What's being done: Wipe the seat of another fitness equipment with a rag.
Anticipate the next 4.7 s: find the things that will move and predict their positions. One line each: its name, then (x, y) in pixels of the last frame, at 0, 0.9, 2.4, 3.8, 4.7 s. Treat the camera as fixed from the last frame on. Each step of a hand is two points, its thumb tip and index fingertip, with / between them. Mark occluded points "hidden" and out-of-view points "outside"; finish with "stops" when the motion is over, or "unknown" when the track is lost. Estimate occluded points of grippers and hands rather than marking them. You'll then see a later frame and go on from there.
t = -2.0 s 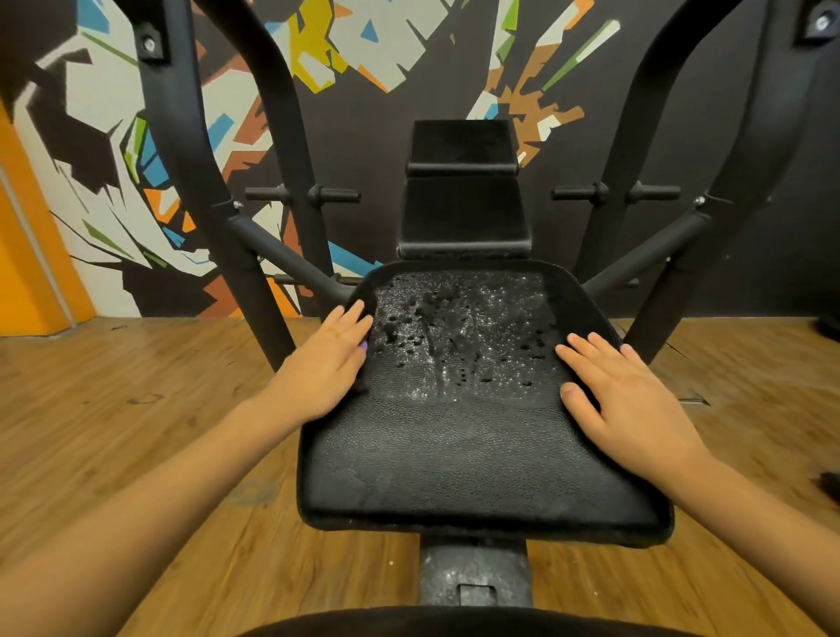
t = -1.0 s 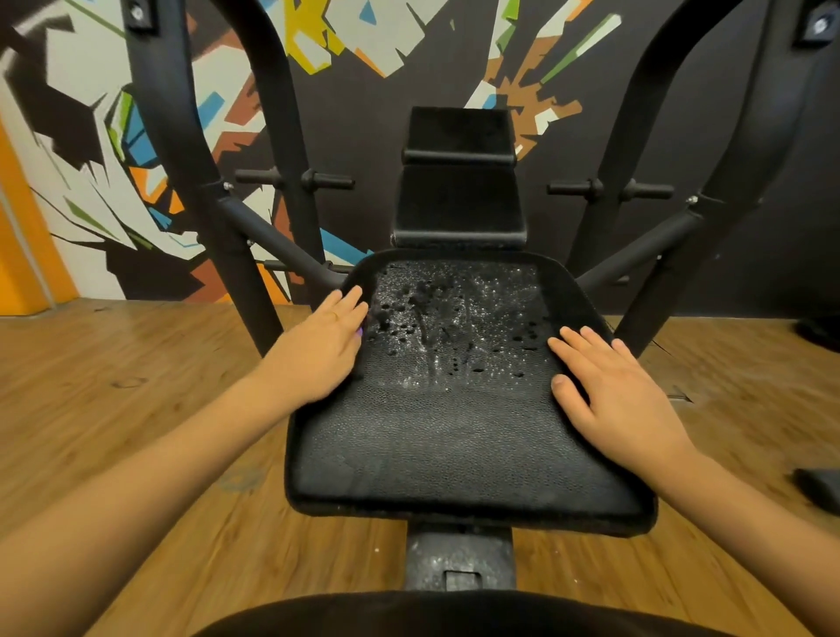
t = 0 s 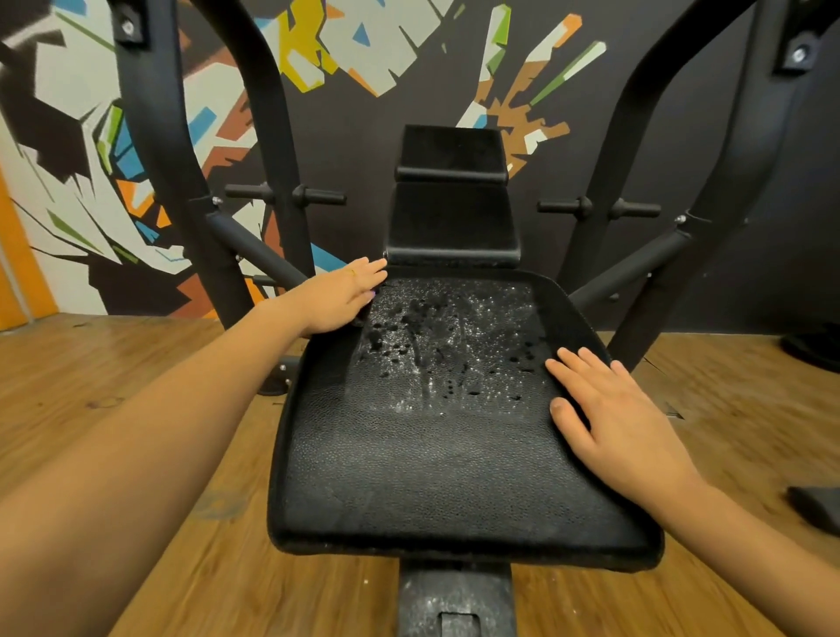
purple rag with black trim: hidden hidden (448, 281) (382, 278) (370, 291)
left hand: (369, 294)/(384, 270) (358, 278)/(414, 264) (411, 277)/(457, 263) (366, 285)/(384, 267) (373, 284)/(377, 255)

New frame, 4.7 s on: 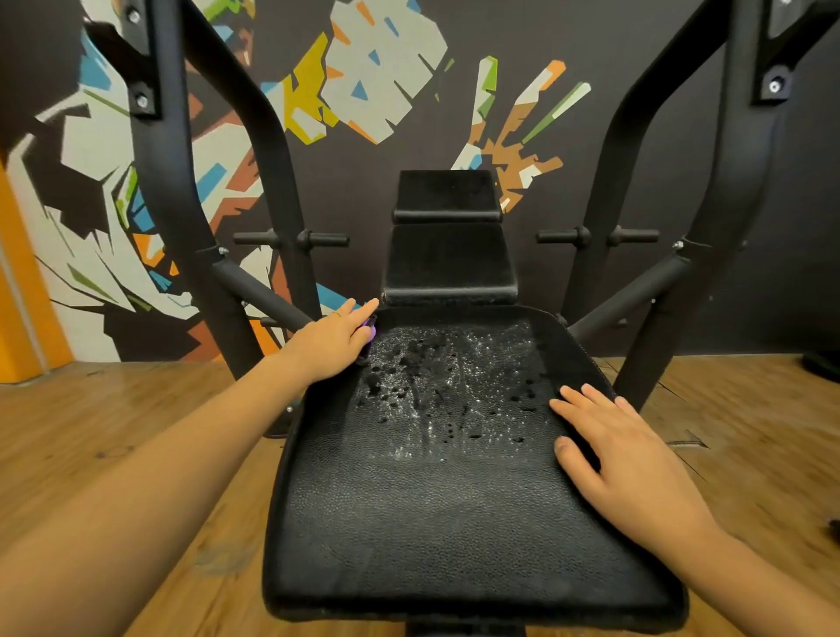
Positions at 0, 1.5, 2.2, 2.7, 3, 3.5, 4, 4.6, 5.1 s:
purple rag with black trim: (369, 334) (368, 352) (365, 353) (371, 364) (351, 435) (349, 463) (356, 468) (413, 474) (484, 485)
left hand: (371, 327)/(375, 297) (366, 349)/(358, 317) (363, 351)/(358, 324) (369, 357)/(367, 333) (349, 431)/(343, 387) (348, 457)/(344, 409) (358, 463)/(352, 412) (416, 472)/(407, 407) (481, 479)/(465, 407)

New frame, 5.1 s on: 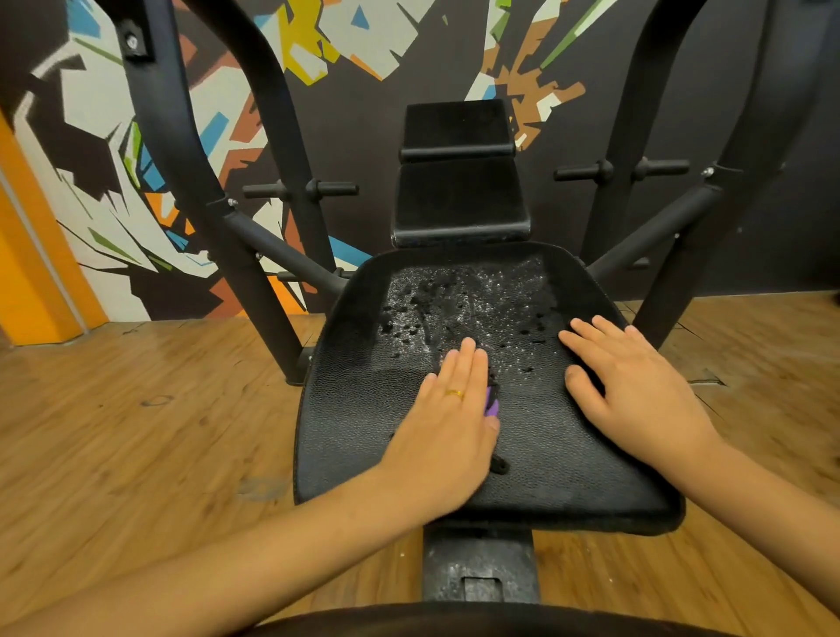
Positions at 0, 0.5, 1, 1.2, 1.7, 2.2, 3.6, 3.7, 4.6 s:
purple rag with black trim: (492, 410) (450, 426) (496, 431) (527, 431) (543, 435) (605, 424) (564, 342) (564, 344) (559, 334)
left hand: (490, 404)/(474, 339) (381, 406)/(356, 352) (379, 411)/(355, 364) stops
right hand: (570, 367)/(561, 334) (534, 387)/(515, 343) (521, 461)/(490, 428) (541, 464)/(514, 429) (558, 465)/(527, 426) (628, 447)/(580, 425) (562, 350)/(552, 295) (562, 360)/(555, 301) (556, 337)/(547, 292)

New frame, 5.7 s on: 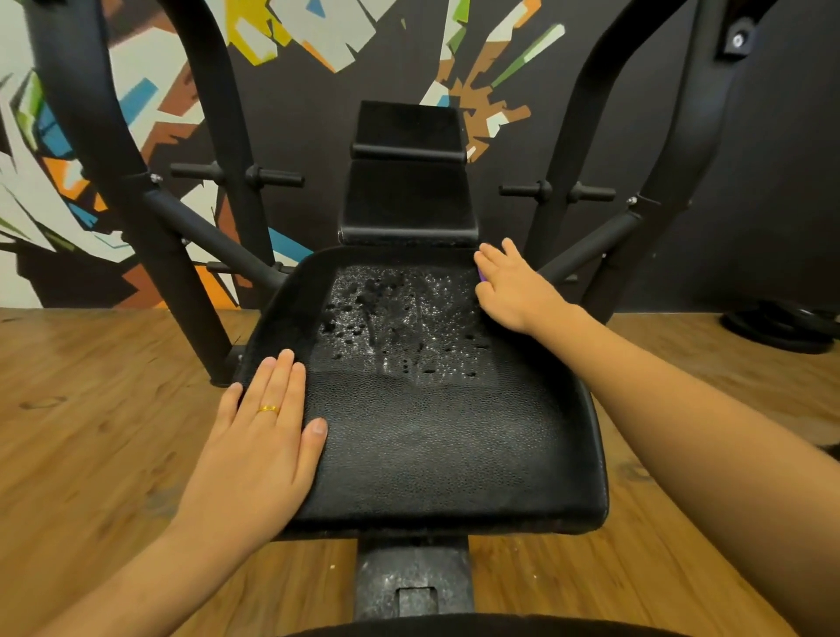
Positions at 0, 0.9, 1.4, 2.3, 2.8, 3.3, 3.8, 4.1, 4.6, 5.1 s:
purple rag with black trim: (482, 277) (513, 412) (421, 436) (442, 411) (442, 399) (375, 406) (282, 365) (301, 391) (282, 401) (299, 396)
left hand: (316, 417)/(291, 371) (316, 417)/(291, 369) (317, 417)/(291, 371) (330, 419)/(307, 363) (492, 443)/(497, 389) (416, 427)/(406, 366) (342, 359)/(317, 311) (318, 387)/(325, 340) (304, 364)/(280, 367) (293, 410)/(318, 364)
right hand: (482, 284)/(482, 258) (511, 429)/(505, 365) (440, 450)/(412, 386) (493, 361)/(483, 314) (534, 354)/(536, 320) stops

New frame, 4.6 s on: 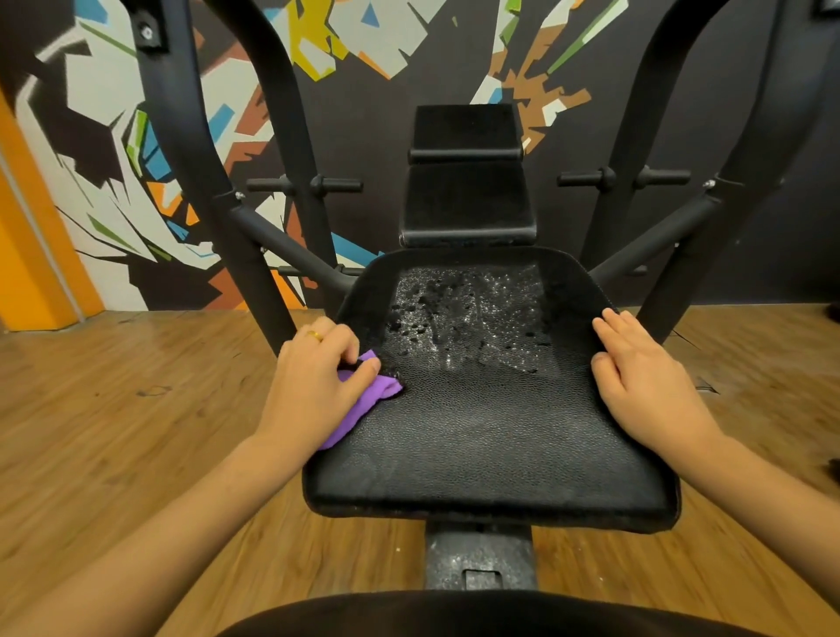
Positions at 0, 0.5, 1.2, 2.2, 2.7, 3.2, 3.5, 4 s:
purple rag with black trim: (357, 394) (371, 390) (361, 362) (357, 281) (357, 289) (365, 276) (356, 304) (353, 303)
left hand: (375, 361)/(355, 363) (367, 402)/(387, 361) (381, 396)/(385, 358) (391, 302)/(394, 274) (392, 313)/(394, 285) (402, 294)/(401, 266) (396, 326)/(394, 298) (396, 323)/(391, 294)
right hand: (599, 352)/(598, 316) (599, 351)/(598, 315) (599, 351)/(597, 316) (598, 352)/(596, 316) (597, 353)/(598, 315) (597, 354)/(596, 317) (595, 355)/(596, 317) (584, 363)/(581, 330)

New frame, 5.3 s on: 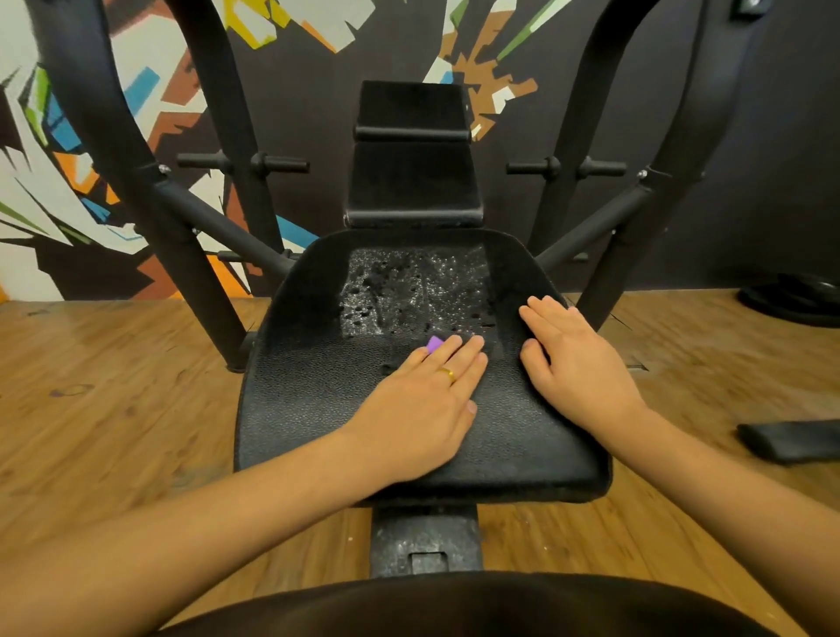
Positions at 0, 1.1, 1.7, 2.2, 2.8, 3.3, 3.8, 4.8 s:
purple rag with black trim: (432, 347) (293, 297) (301, 272) (298, 286) (306, 269) (306, 314) (454, 323) (327, 323)
left hand: (470, 401)/(477, 354) (341, 325)/(339, 293) (347, 295)/(344, 266) (347, 309)/(346, 279) (348, 294)/(347, 272) (351, 352)/(356, 319) (495, 369)/(495, 325) (379, 355)/(375, 320)

